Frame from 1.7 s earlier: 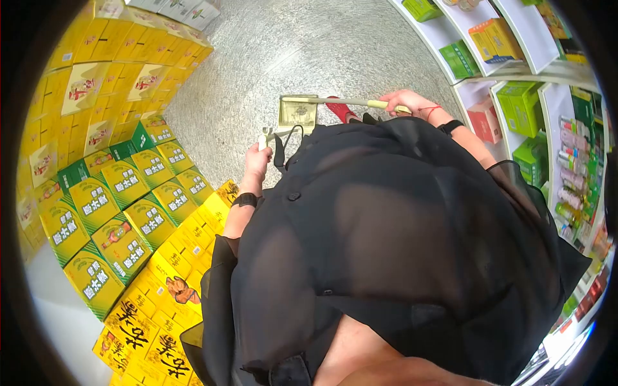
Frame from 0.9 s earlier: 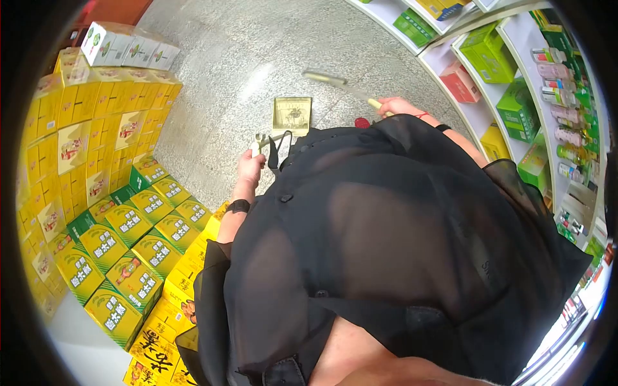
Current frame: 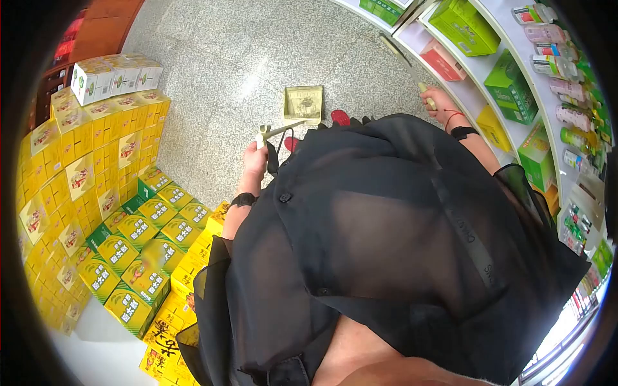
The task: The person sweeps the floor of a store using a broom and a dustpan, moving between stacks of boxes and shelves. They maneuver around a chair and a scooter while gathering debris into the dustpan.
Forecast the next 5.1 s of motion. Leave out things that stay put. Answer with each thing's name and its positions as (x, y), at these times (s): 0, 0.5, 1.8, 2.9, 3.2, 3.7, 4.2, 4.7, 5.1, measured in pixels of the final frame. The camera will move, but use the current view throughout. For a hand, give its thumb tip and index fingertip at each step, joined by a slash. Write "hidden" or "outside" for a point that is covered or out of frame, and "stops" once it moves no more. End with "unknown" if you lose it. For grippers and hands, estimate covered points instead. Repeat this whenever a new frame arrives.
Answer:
pale green broom: (406, 66) (344, 96) (331, 190) (321, 236) (325, 256) (322, 270) (337, 289) (295, 290) (317, 294)
pale green long-handled dustpan: (303, 104) (310, 114) (324, 209) (339, 249) (350, 262) (365, 284) (369, 283) (350, 291) (351, 292)
left hand: (267, 148)/(267, 143) (276, 161)/(277, 157) (327, 246)/(325, 244) (363, 263)/(360, 262) (370, 275)/(368, 274) (388, 287)/(387, 287) (396, 288)/(396, 288) (383, 298)/(382, 297) (377, 296)/(379, 294)
right hand: (423, 94)/(424, 92) (395, 116)/(385, 109) (372, 177)/(362, 170) (331, 219)/(323, 212) (324, 238)/(319, 231) (325, 259)/(325, 257) (325, 281)/(325, 276) (302, 282)/(301, 281) (311, 284)/(312, 282)

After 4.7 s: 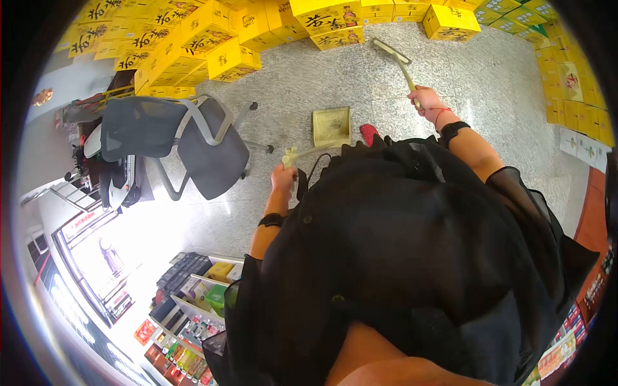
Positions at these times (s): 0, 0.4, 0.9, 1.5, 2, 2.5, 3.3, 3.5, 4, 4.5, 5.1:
pale green broom: (403, 69) (367, 85) (317, 65) (280, 99) (292, 112) (320, 138) (395, 190) (380, 196) (306, 213) (330, 248) (316, 258)
pale green long-handled dustpan: (331, 127) (321, 119) (305, 118) (266, 123) (265, 129) (278, 143) (311, 167) (310, 171) (281, 183) (275, 198) (293, 221)
left hand: (294, 169)/(294, 167) (295, 154)/(294, 155) (276, 156)/(276, 153) (247, 157)/(247, 156) (240, 155)/(240, 154) (249, 165)/(249, 162) (267, 176)/(268, 174) (271, 180)/(272, 177) (257, 190)/(260, 185) (249, 197)/(252, 194) (271, 219)/(273, 215)
right hand: (409, 96)/(411, 97) (404, 109)/(397, 104) (355, 77)/(347, 72) (309, 121)/(307, 115) (323, 150)/(328, 135) (335, 173)/(336, 170) (387, 222)/(388, 222) (375, 220)/(376, 221) (320, 252)/(323, 240) (324, 267)/(325, 267) (315, 295)/(322, 286)

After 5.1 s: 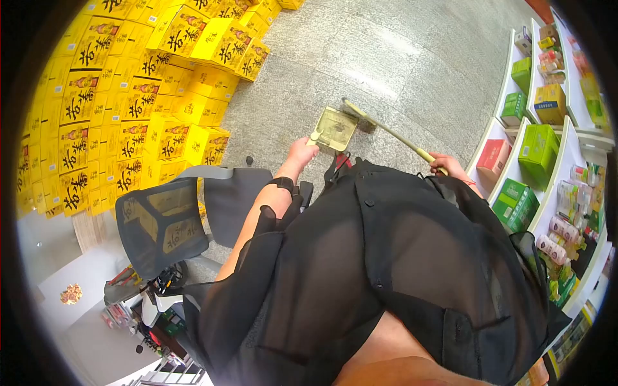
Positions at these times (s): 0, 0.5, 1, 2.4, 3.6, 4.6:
pale green broom: (386, 129) (468, 158) (440, 163) (379, 216) (425, 245) (433, 253)
pale green long-handled dustpan: (334, 130) (377, 141) (405, 158) (352, 202) (397, 232) (373, 262)
left hand: (316, 151)/(315, 148) (352, 156)/(350, 152) (379, 169)/(378, 166) (331, 213)/(331, 207) (370, 242)/(370, 236) (340, 274)/(340, 272)
right hand: (433, 165)/(427, 155) (472, 179)/(471, 177) (468, 200)/(463, 194) (407, 246)/(405, 233) (438, 273)/(437, 264) (429, 273)/(430, 273)

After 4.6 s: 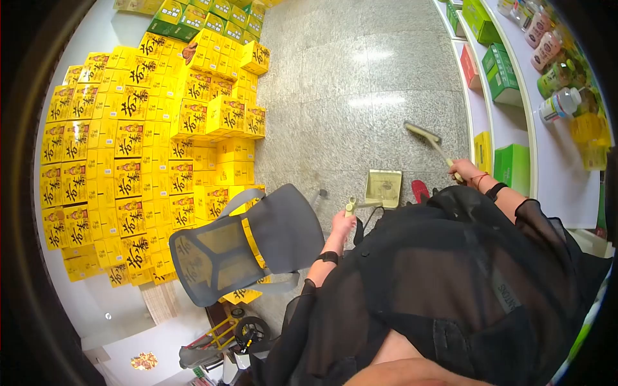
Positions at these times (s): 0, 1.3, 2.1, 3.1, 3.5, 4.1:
pale green broom: (433, 144) (434, 223) (466, 206) (388, 291) (374, 293) (345, 343)
pale green long-handled dustpan: (382, 189) (389, 239) (404, 244) (367, 297) (348, 325) (344, 336)
left hand: (354, 216)/(354, 214) (356, 259)/(357, 256) (368, 274)/(367, 270) (351, 318)/(351, 315) (343, 343)/(344, 341) (345, 352)/(344, 350)
right hand: (449, 169)/(451, 169) (442, 249)/(442, 249) (466, 239)/(467, 239) (417, 290)/(415, 285) (394, 297)/(396, 298) (359, 337)/(361, 335)

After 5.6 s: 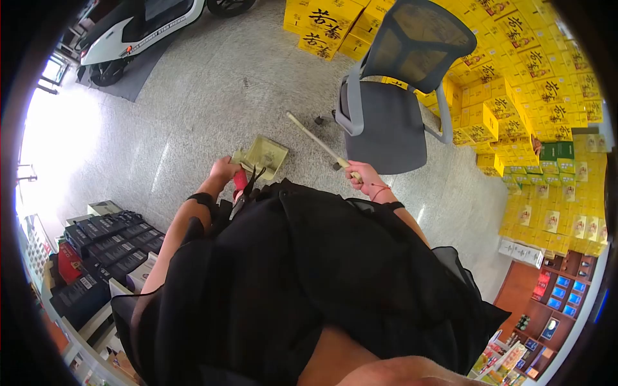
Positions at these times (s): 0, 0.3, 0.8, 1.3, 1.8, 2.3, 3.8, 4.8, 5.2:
pale green broom: (321, 144) (301, 136) (243, 116) (254, 89) (239, 85) (300, 38) (262, 19) (229, 6) (211, 9)
pale green long-handled dustpan: (265, 157) (246, 141) (211, 118) (190, 106) (199, 96) (225, 67) (220, 34) (184, 30) (190, 24)
left hand: (238, 168)/(235, 167) (225, 149)/(224, 148) (196, 126)/(195, 125) (176, 123)/(177, 124) (183, 109)/(184, 111) (203, 81)/(203, 81) (203, 41)/(203, 44) (168, 42)/(168, 45) (174, 34)/(174, 37)
right hand: (348, 168)/(347, 166) (320, 156)/(322, 156) (279, 131)/(277, 129) (267, 103)/(270, 104) (282, 86)/(281, 88) (312, 53)/(313, 54) (276, 24)/(277, 26) (235, 11)/(237, 12) (235, 2)/(236, 7)

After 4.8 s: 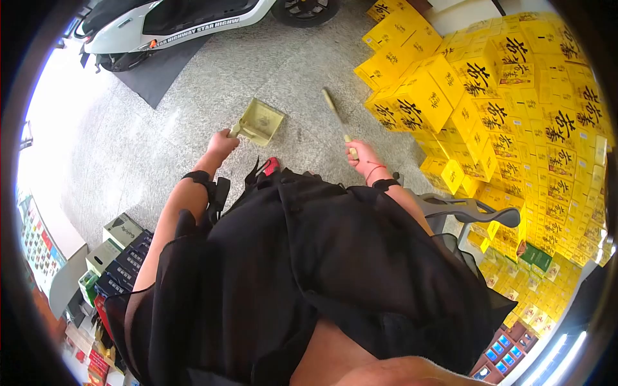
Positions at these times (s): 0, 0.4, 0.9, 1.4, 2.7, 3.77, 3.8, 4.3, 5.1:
pale green broom: (338, 118) (314, 119) (365, 49) (333, 60) (250, 86) (228, 160) (224, 159) (212, 195) (140, 157)
pale green long-handled dustpan: (260, 122) (269, 111) (286, 73) (300, 56) (243, 60) (218, 120) (218, 122) (202, 125) (152, 123)
left hand: (236, 141)/(234, 141) (244, 127)/(243, 128) (250, 91)/(248, 90) (264, 62)/(262, 62) (208, 45)/(209, 45) (182, 92)/(186, 91) (181, 94)/(185, 92) (170, 94)/(176, 93) (137, 93)/(143, 91)
right hand: (348, 144)/(349, 143) (358, 149)/(351, 140) (374, 76)/(370, 72) (369, 86)/(360, 82) (255, 124)/(257, 118) (203, 195)/(212, 187) (201, 195)/(211, 187) (186, 231)/(196, 226) (121, 180)/(134, 178)

